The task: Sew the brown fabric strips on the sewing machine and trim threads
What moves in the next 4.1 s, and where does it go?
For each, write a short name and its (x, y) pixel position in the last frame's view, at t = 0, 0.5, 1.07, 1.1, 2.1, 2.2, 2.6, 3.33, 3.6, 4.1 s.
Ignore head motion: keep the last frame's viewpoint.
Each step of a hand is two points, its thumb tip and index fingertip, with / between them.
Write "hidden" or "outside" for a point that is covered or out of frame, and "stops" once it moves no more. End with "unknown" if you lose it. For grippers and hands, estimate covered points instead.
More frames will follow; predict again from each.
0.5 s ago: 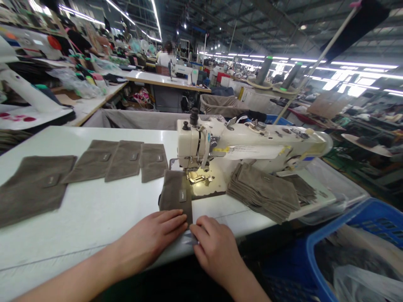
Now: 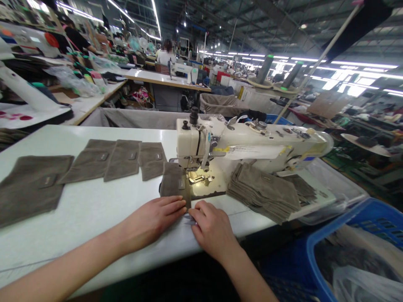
small thread snips: (192, 221) (190, 206) hidden hidden hidden hidden hidden (200, 209) stops
brown fabric piece with label: (174, 190) (172, 176) (171, 167) (171, 167) (170, 160) (170, 160) (169, 160) (170, 197) stops
left hand: (173, 219)/(189, 213) (174, 201)/(187, 199) (175, 187)/(187, 187) (175, 186)/(187, 186) (177, 179)/(186, 179) (177, 179)/(187, 179) (179, 181)/(184, 176) (181, 217)/(180, 225) (187, 216)/(182, 217) (183, 214)/(180, 218)
right hand: (195, 221)/(189, 216) (193, 206)/(188, 201) (193, 198)/(187, 191) (193, 198)/(187, 191) (250, 189)/(253, 185) (251, 189)/(252, 185) (254, 188)/(253, 184) (186, 209)/(188, 212) (188, 211)/(187, 213) (188, 214)/(188, 215)

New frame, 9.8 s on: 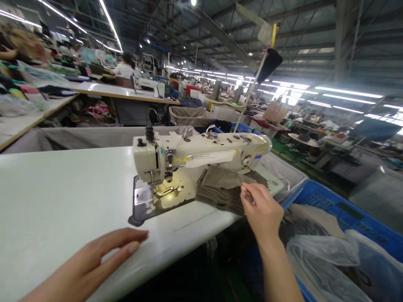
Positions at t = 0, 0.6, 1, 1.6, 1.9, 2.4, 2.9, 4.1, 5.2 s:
small thread snips: (248, 195) (205, 240) (183, 261) (172, 264) (171, 262) (168, 263) (165, 262) (168, 248) (243, 190)
brown fabric piece with label: (224, 178) (153, 244) (137, 253) (142, 239) (142, 236) (142, 235) (142, 233) (140, 215) (137, 195)
left hand: (136, 243)/(141, 239) (153, 223)/(160, 215) (142, 205)/(141, 210) (150, 196)/(147, 201) (151, 194)/(147, 200) (150, 194)/(146, 200) (150, 190)/(146, 196) (148, 254)/(162, 241) (148, 222)/(158, 213)
right hand: (246, 189)/(243, 186) (189, 240)/(189, 229) (169, 259)/(163, 270) (174, 259)/(159, 261) (174, 259)/(162, 261) (173, 262)/(162, 264) (171, 260)/(164, 263) (174, 245)/(163, 241) (239, 182)/(235, 184)

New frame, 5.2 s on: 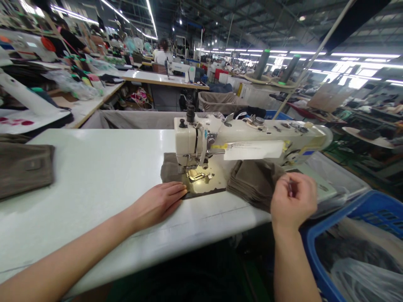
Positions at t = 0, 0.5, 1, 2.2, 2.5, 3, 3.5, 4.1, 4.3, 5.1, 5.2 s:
small thread snips: (291, 189) (396, 238) hidden (205, 249) (209, 233) (186, 246) (221, 229) (205, 241) (201, 251) (198, 249) (197, 249)
brown fabric piece with label: (173, 174) (171, 164) (169, 159) (133, 163) stops
brown fabric piece with label: (261, 178) (331, 195) (324, 205) (195, 214) (202, 243) (200, 237) (185, 218) (176, 216) (176, 215) stops
left hand: (182, 200)/(190, 194) (182, 189)/(189, 185) (182, 182)/(188, 179) (185, 196)/(190, 211) (189, 200)/(186, 204) (204, 208)/(201, 205) (186, 181)/(181, 182) (182, 177)/(178, 180) stops
right hand: (286, 178)/(281, 180) (370, 214)/(366, 212) (372, 220)/(366, 222) (200, 230)/(196, 233) (197, 226)/(195, 229) (183, 236)/(177, 234) (209, 226)/(205, 227) (202, 240)/(193, 235) (207, 242)/(191, 237) (203, 242)/(196, 243) (203, 242)/(196, 243)

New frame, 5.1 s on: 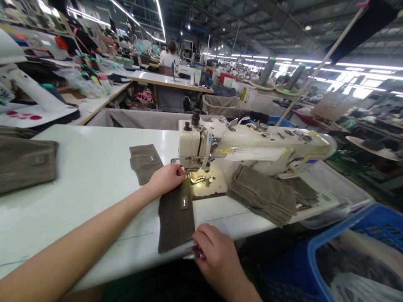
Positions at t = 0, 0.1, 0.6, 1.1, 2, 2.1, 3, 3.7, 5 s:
small thread snips: (195, 253) (195, 253) (193, 250) (193, 256) (192, 229) (192, 225) (257, 196) (281, 200) (270, 238)
brown fabric piece with label: (176, 214) (176, 214) (176, 211) (175, 202) (176, 192) (175, 190) (174, 173) (172, 162) (143, 162)
brown fabric piece with label: hidden hidden hidden hidden hidden hidden (262, 184) (260, 184) (245, 221)
left hand: (183, 176)/(180, 180) (183, 176)/(179, 180) (170, 168)/(168, 172) (177, 243)/(191, 235) (180, 230)/(192, 221) (181, 227)/(193, 218) (181, 202)/(191, 196) (181, 186)/(189, 183) (161, 189)/(164, 189)
right hand: (201, 247)/(194, 247) (201, 247)/(194, 247) (198, 245)/(193, 245) (197, 251)/(190, 243) (196, 227)/(191, 223) (196, 224)/(190, 220) (251, 189)/(251, 184) (274, 189)/(272, 190) (250, 214)/(254, 214)

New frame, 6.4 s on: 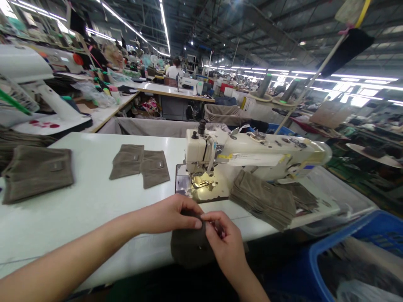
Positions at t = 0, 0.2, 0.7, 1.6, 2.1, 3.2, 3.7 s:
small thread snips: (219, 232) (221, 231) (218, 245) (205, 250) (203, 247) (198, 245) (201, 247)
brown fabric piece with label: (192, 242) (187, 230) (185, 226) (182, 217) (180, 216) (180, 211) (181, 203)
left hand: (203, 222)/(205, 218) (192, 200)/(186, 202) (187, 186)/(183, 192) (188, 180)/(185, 185) (188, 180)/(185, 184) (164, 196)/(169, 196) (182, 243)/(191, 240)
right hand: (207, 223)/(203, 217) (206, 225)/(203, 225) (207, 239)/(205, 235) (206, 248)/(196, 241) (203, 247)/(196, 241) (201, 246)/(193, 240) (204, 247)/(190, 234)

